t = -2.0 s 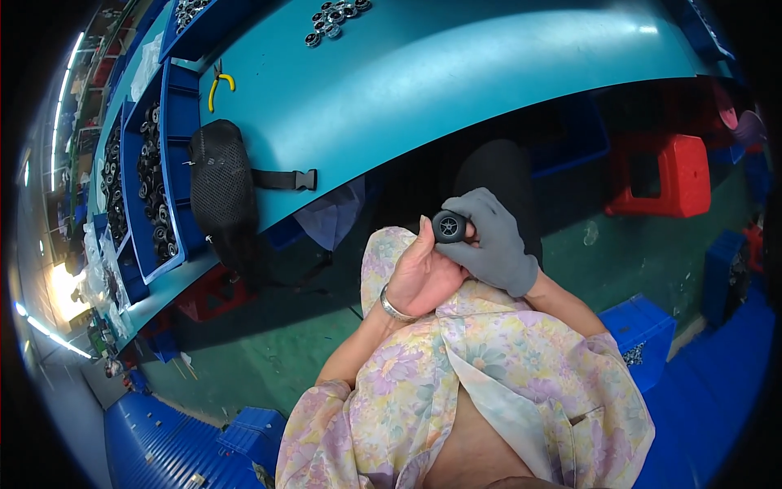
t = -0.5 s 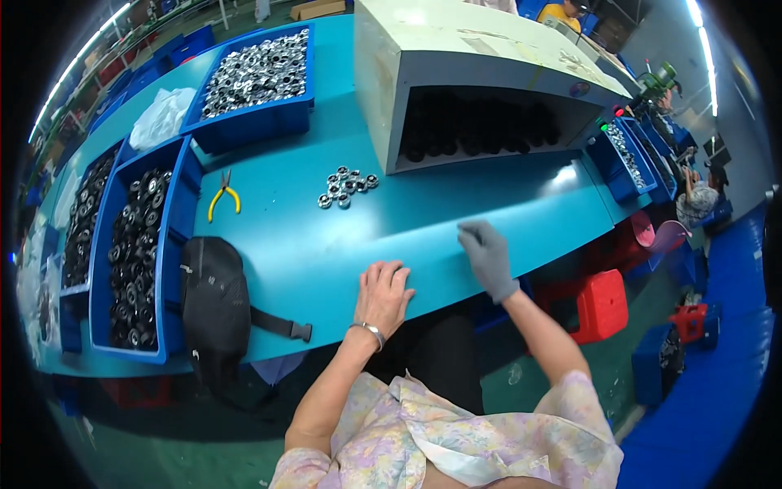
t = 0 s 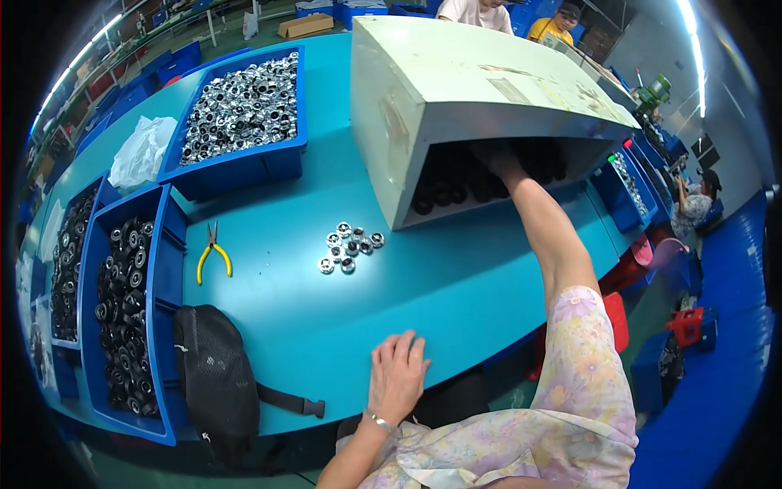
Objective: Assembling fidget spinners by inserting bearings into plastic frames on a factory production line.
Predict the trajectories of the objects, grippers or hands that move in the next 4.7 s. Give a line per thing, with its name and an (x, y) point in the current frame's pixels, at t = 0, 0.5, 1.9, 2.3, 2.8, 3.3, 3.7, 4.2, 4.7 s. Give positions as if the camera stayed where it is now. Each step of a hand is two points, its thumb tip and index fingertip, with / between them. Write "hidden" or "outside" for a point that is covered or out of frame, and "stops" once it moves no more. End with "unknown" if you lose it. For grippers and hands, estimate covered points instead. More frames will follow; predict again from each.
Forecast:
black rubber toy tire: hidden hidden (441, 408) (443, 423) (433, 419) (428, 424) (422, 428) (416, 415) (376, 387)
left hand: (426, 364)/(420, 343) (429, 369)/(425, 344) (449, 422)/(444, 395) (458, 429)/(443, 412) (426, 429)/(430, 410) (443, 437)/(432, 411) (435, 433)/(416, 416) (415, 429)/(410, 404) (391, 396)/(373, 379)
right hand: (469, 126)/(470, 113) (456, 116)/(458, 100) (446, 406)/(432, 401) (456, 409)/(433, 427) (431, 431)/(433, 410) (437, 429)/(426, 418) (433, 427)/(418, 420) (415, 425)/(413, 408) (386, 251)/(385, 231)

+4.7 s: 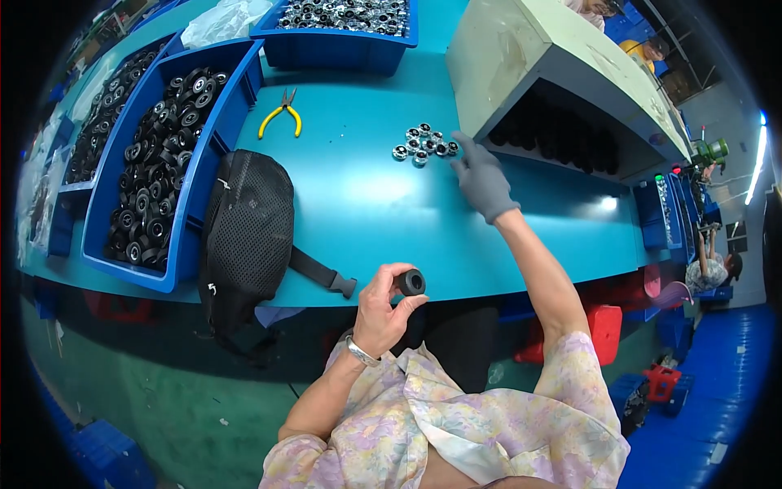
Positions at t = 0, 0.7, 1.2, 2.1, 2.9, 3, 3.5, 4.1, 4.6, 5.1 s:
black rubber toy tire: (412, 282) (428, 281) (449, 311) (459, 338) (446, 339) (447, 341) (439, 338) (437, 356) (441, 354) (441, 349)
chrome wheel hub: (452, 148) (440, 283) (456, 319) hidden (446, 345) (446, 346) (439, 342) (440, 353) (440, 361) (442, 353)
left hand: (423, 296)/(412, 273) (439, 300)/(427, 259) (453, 324)/(447, 293) (448, 345)/(452, 328) (436, 344)/(437, 327) (436, 346)/(437, 331) (431, 341)/(429, 333) (428, 354)/(425, 345) (431, 356)/(429, 346) (433, 351)/(431, 341)
right hand: (454, 163)/(457, 145) (443, 293)/(442, 269) (454, 333)/(456, 309) (453, 343)/(456, 331) (447, 344)/(448, 329) (447, 346)/(449, 332) (443, 344)/(444, 328) (441, 359)/(444, 342) (442, 361)/(441, 344) (443, 356)/(446, 339)

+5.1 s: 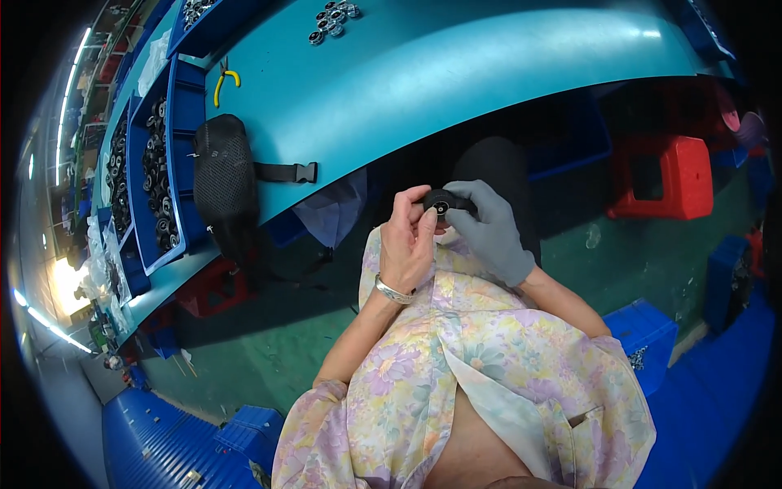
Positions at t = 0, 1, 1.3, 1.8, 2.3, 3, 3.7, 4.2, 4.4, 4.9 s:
black rubber toy tire: (446, 205) (445, 219) (445, 211) (461, 218) (434, 220) hidden hidden hidden hidden hidden
chrome wheel hub: (440, 209) (444, 219) (450, 213) (461, 218) (435, 219) hidden hidden hidden hidden hidden
left hand: (434, 210)/(429, 198) (424, 217)/(439, 213) (445, 216)/(438, 205) (467, 242)/(441, 189) (446, 236)/(418, 201) (420, 185)/(415, 164) (440, 133)/(430, 110) (446, 143)/(436, 119) (448, 143)/(439, 120) (445, 133)/(436, 112)
right hand: (453, 213)/(450, 192) (445, 242)/(445, 203) (446, 234)/(451, 192) (482, 197)/(442, 203) (490, 189)/(440, 201) (481, 203)/(455, 208) outside outside outside outside

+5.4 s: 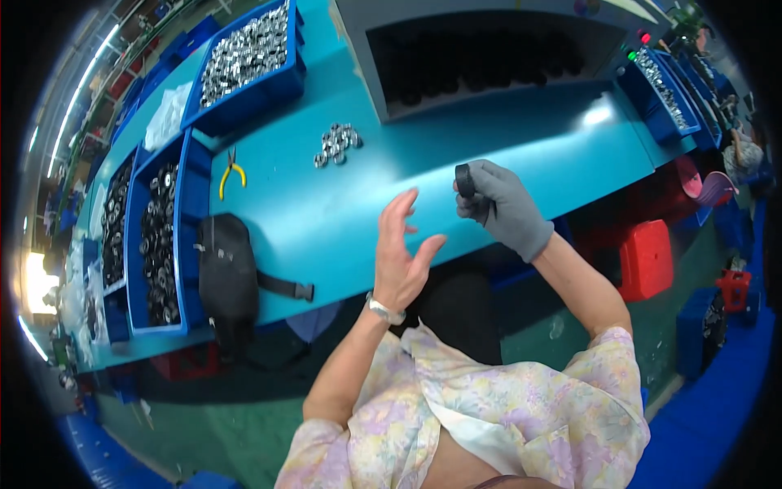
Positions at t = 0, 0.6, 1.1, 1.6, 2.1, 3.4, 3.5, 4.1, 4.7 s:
black rubber toy tire: (464, 181) (467, 253) (462, 260) (430, 282) (397, 294) (396, 268) (407, 274) (440, 297) (435, 322)
chrome wheel hub: (357, 141) (357, 141) (357, 141) (357, 141) (357, 141) (404, 273) (413, 282) (440, 303) (434, 329)
left hand: (442, 239)/(415, 193) (473, 271)/(472, 235) (480, 282)/(461, 239) (412, 301)/(416, 272) (404, 305)/(386, 284) (403, 281)/(391, 247) (412, 290)/(402, 253) (442, 314)/(433, 276) (429, 334)/(422, 305)
right hand: (474, 168)/(462, 180) (483, 246)/(461, 253) (480, 241)/(450, 266) (421, 298)/(424, 270) (404, 294)/(396, 285) (413, 273)/(408, 265) (420, 281)/(414, 273) (441, 308)/(440, 288) (435, 330)/(439, 312)

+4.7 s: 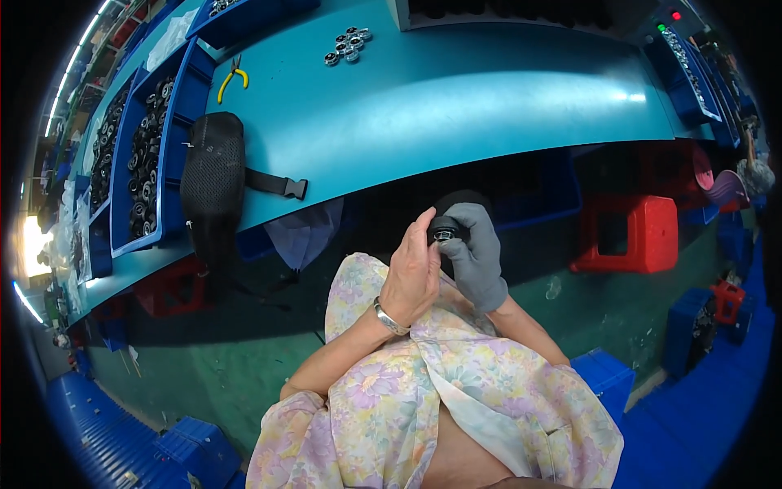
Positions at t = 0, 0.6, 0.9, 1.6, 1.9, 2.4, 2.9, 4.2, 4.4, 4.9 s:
black rubber toy tire: (445, 231) (419, 246) (418, 249) (417, 261) (416, 267) (418, 261) (414, 269) stops
chrome wheel hub: (444, 237) (423, 248) (416, 252) (416, 262) (413, 271) hidden hidden (413, 272) stops
left hand: (435, 244)/(432, 207) (410, 253)/(409, 237) (407, 251)/(408, 238) (410, 271)/(408, 251) (403, 273)/(405, 255) (410, 268)/(408, 249) (405, 275)/(408, 261) (407, 269)/(407, 250) (407, 269)/(408, 251) (405, 262)/(409, 249)
right hand: (444, 240)/(450, 220) (420, 244)/(425, 240) (424, 248)/(423, 242) (422, 265)/(421, 254) (419, 274)/(418, 257) (422, 267)/(425, 264) (417, 275)/(420, 267) (410, 293)/(410, 259) (409, 294)/(410, 260) (403, 292)/(407, 258)

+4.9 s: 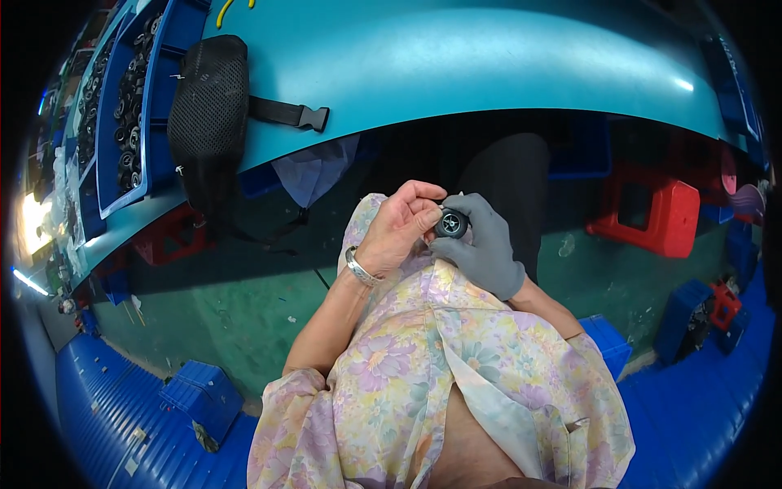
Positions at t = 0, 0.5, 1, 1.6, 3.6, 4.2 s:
left hand: (440, 213)/(444, 197) (467, 238)/(458, 190) (463, 242)/(451, 198) (469, 248)/(454, 206) (280, 93)/(262, 54) (476, 104)/(472, 72)
right hand: (434, 247)/(444, 208) (480, 203)/(437, 203) (475, 210)/(451, 215) (465, 215)/(457, 224) (486, 213)/(472, 198) (591, 0)/outside

